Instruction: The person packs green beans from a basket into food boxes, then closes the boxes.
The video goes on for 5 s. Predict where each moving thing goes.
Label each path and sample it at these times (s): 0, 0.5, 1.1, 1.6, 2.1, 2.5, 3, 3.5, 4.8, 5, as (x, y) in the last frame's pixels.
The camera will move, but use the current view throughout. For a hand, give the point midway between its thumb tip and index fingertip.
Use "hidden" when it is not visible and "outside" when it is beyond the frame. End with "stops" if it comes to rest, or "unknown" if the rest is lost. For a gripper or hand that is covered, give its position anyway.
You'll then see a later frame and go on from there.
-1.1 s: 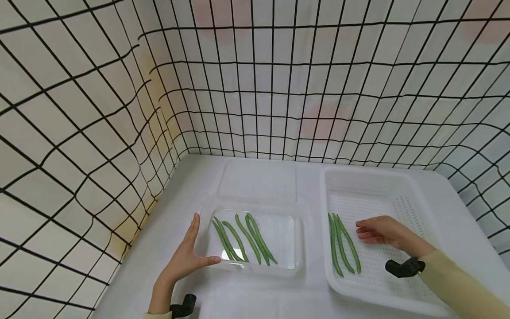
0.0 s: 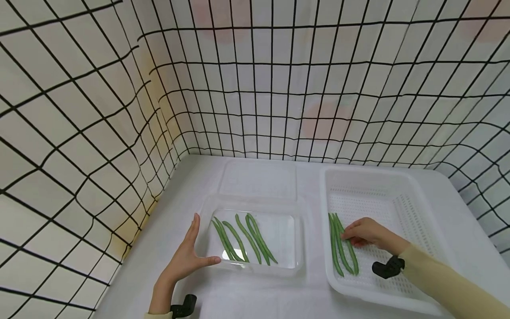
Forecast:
green bean: (348, 242) (350, 223) (325, 211) (290, 217) (282, 240) stops
right hand: (346, 236) (347, 215) (323, 203) (289, 209) (282, 216) (292, 211) (319, 203) (342, 208) (338, 233) (337, 233)

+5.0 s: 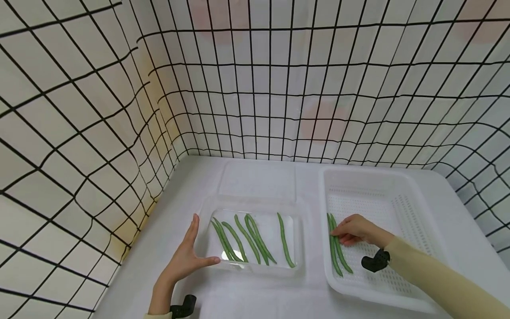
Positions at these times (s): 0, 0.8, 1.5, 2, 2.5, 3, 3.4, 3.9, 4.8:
green bean: (338, 245) (337, 240) (331, 209) (291, 213) (270, 239) stops
right hand: (336, 233) (339, 229) (333, 200) (293, 203) (282, 214) (306, 203) (334, 210) (336, 234) (336, 231)

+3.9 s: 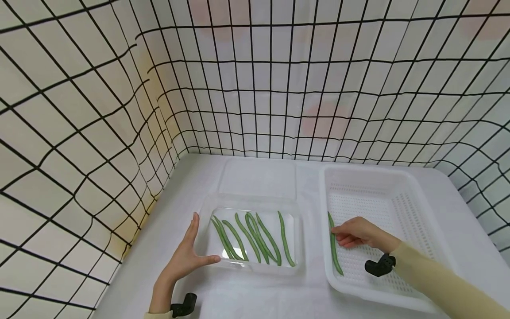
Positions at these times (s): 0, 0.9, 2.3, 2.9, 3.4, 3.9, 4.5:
green bean: (333, 244) (337, 241) (290, 217) (264, 237) stops
right hand: (337, 233) (337, 229) (292, 206) (281, 218) (284, 205) (302, 169) (296, 159)

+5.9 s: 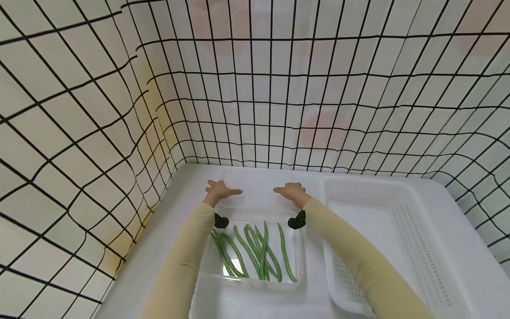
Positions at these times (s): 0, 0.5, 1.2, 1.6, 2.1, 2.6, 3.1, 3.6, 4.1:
translucent plastic box lid: (257, 187) (254, 183) (244, 199) (244, 238) (248, 242) stops
left hand: (235, 187) (235, 180) (212, 200) (211, 238) (215, 242) (219, 239) (215, 236) (207, 242) (206, 239)
right hand: (284, 186) (285, 181) (285, 209) (282, 249) (280, 254) (280, 250) (280, 251) (284, 253) (288, 251)

